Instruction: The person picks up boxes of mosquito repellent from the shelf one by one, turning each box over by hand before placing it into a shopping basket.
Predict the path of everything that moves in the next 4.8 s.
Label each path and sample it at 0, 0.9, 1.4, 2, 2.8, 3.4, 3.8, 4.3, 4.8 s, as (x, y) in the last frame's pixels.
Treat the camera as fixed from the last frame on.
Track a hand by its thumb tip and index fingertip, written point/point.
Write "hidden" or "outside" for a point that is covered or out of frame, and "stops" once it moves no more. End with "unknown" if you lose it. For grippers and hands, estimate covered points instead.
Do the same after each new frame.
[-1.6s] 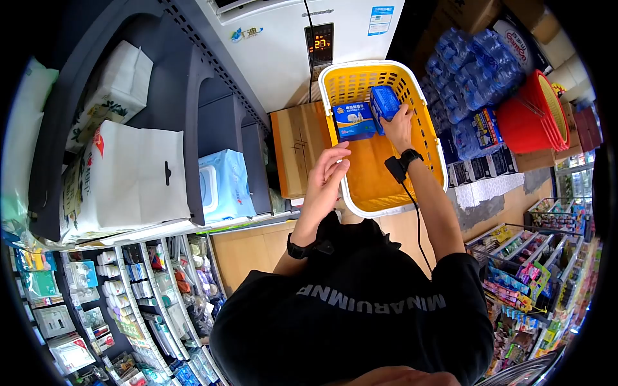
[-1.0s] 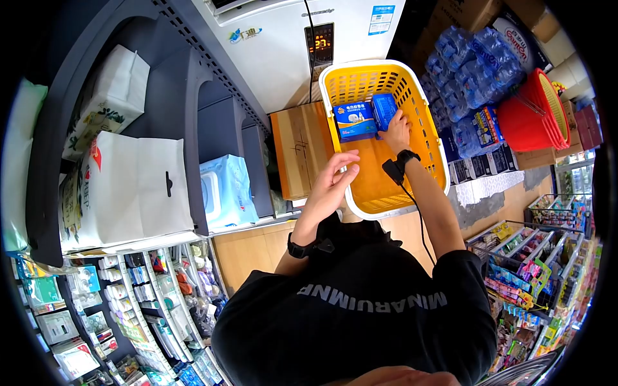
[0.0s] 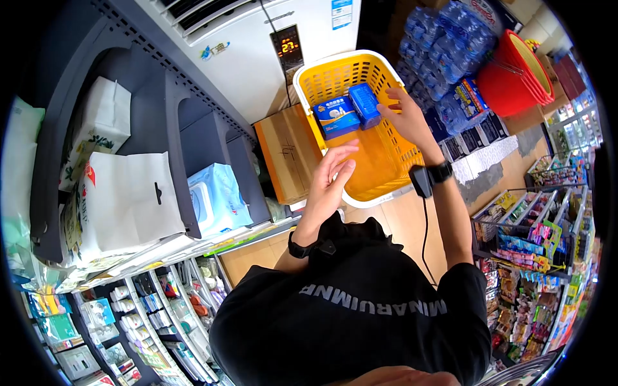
left hand: (354, 164)/(357, 151) (380, 314)/(392, 300) (356, 363)/(369, 355) unknown
right hand: (381, 108)/(390, 93) (426, 343)/(442, 326) outside/(410, 381) outside outside outside outside outside outside

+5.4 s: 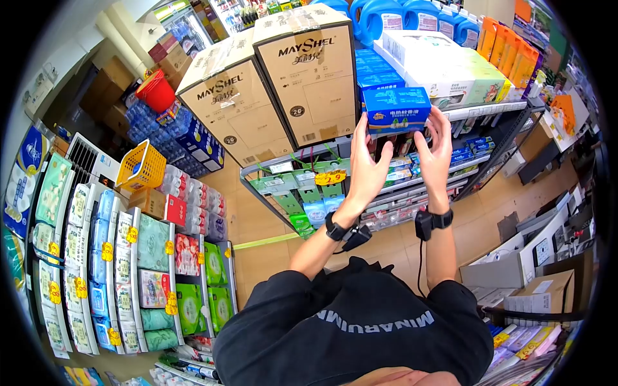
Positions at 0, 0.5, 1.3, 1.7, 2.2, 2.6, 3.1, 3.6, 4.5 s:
blue mosquito repellent box: (396, 108) (375, 170) (366, 208) (376, 219) (374, 242) (360, 220) (355, 218) (360, 207) (355, 215)
left hand: (389, 145)/(363, 114) (349, 209)/(333, 180) (363, 228)/(341, 193) (378, 251)/(356, 198) (369, 262)/(365, 207) (363, 237)/(344, 200) (355, 233)/(336, 197) (338, 231)/(319, 200) (350, 234)/(332, 199)
right hand: (417, 132)/(431, 108) (399, 204)/(416, 175) (378, 217)/(389, 177) (391, 218)/(379, 191) (384, 232)/(366, 214) (378, 243)/(376, 205) (367, 234)/(366, 205) (389, 219)/(390, 186) (370, 220)/(369, 191)

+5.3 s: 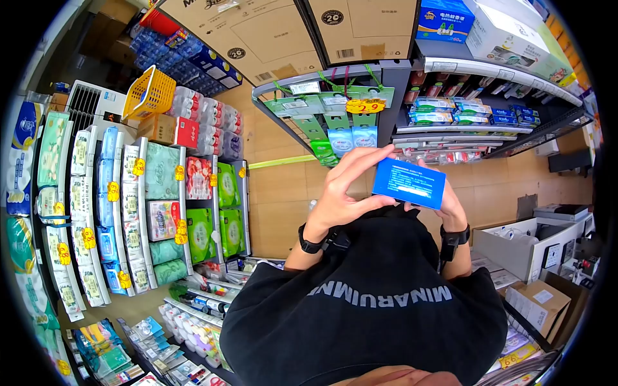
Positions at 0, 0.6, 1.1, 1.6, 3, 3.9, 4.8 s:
blue mosquito repellent box: (409, 183) (396, 180) (371, 179) (285, 178) (139, 150) (144, 89) (133, 89)
left hand: (394, 206)/(389, 149) (382, 204)/(372, 158) (354, 204)/(339, 161) (270, 205)/(241, 174) (143, 170)/(136, 165) (140, 102)/(138, 103) (130, 102)/(128, 107)
right hand: (425, 160)/(400, 172) (425, 163)/(400, 170) (400, 156)/(379, 169) (321, 153)/(309, 171) (152, 138)/(154, 129) (155, 80)/(157, 76) (137, 82)/(140, 79)

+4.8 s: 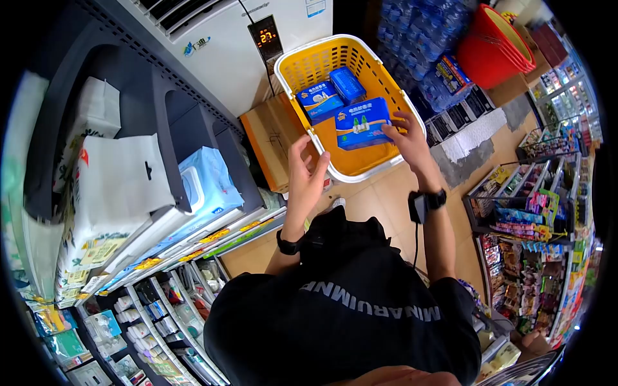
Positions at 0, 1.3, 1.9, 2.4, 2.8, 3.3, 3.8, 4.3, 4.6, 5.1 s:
blue mosquito repellent box: (363, 124) (334, 131) (332, 126) (336, 127) (336, 127) (336, 127) hidden hidden hidden hidden
left hand: (329, 157)/(313, 139) (324, 140)/(309, 124) (324, 139)/(308, 124) (332, 153)/(319, 132) (348, 260)/(351, 232) unknown
right hand: (385, 126)/(393, 117) (340, 127)/(341, 127) (335, 118)/(338, 116) (383, 122)/(372, 110) (430, 285)/(443, 258) (386, 368)/(403, 355) outside outside outside outside

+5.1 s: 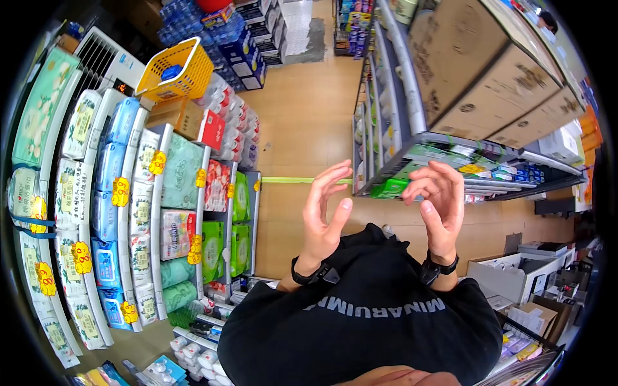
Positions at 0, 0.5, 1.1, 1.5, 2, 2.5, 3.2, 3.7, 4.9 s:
blue mosquito repellent box: hidden (541, 130) (541, 130) (542, 129) (547, 135) (556, 156) (534, 208) (519, 207) (518, 237)
left hand: (352, 200)/(345, 169) (507, 217)/(509, 192) (553, 163)/(557, 141) (546, 149)/(551, 129) (544, 145)/(553, 136) (554, 171)/(562, 164) (540, 227)/(543, 213) (517, 225)/(516, 198) (518, 247)/(524, 215)
right hand: (422, 202)/(433, 159) (542, 214)/(548, 191) (557, 225)/(563, 208) (556, 226)/(561, 210) unknown

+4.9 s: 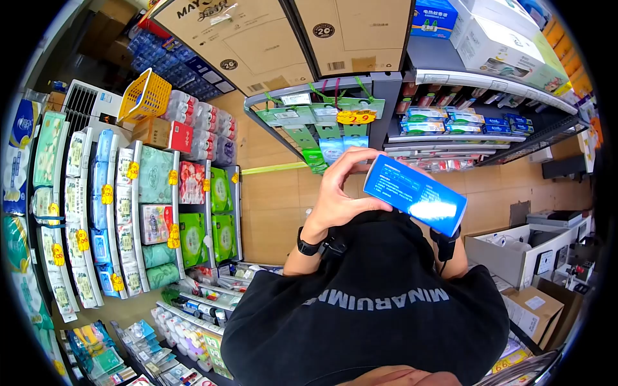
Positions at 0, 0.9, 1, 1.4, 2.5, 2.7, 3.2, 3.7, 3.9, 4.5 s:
blue mosquito repellent box: (415, 194) (385, 158) (386, 161) (384, 171) (390, 197) (382, 193) (371, 174) (397, 185) (407, 212) (390, 202)
left hand: (390, 207)/(380, 153) (367, 183)/(334, 143) (370, 184)/(340, 142) (383, 197)/(354, 145) (387, 221)/(375, 159) (380, 217)/(364, 160) (328, 192)/(320, 139) (374, 226)/(367, 194) (380, 244)/(375, 202) (374, 221)/(359, 176)
right hand: (418, 181)/(397, 172) (411, 174)/(418, 140) (408, 175)/(416, 138) (405, 178)/(408, 138) (397, 168)/(373, 175) (396, 167)/(375, 171) (422, 201)/(397, 141) (434, 172)/(413, 143) (425, 166)/(390, 163) (440, 154)/(403, 155)

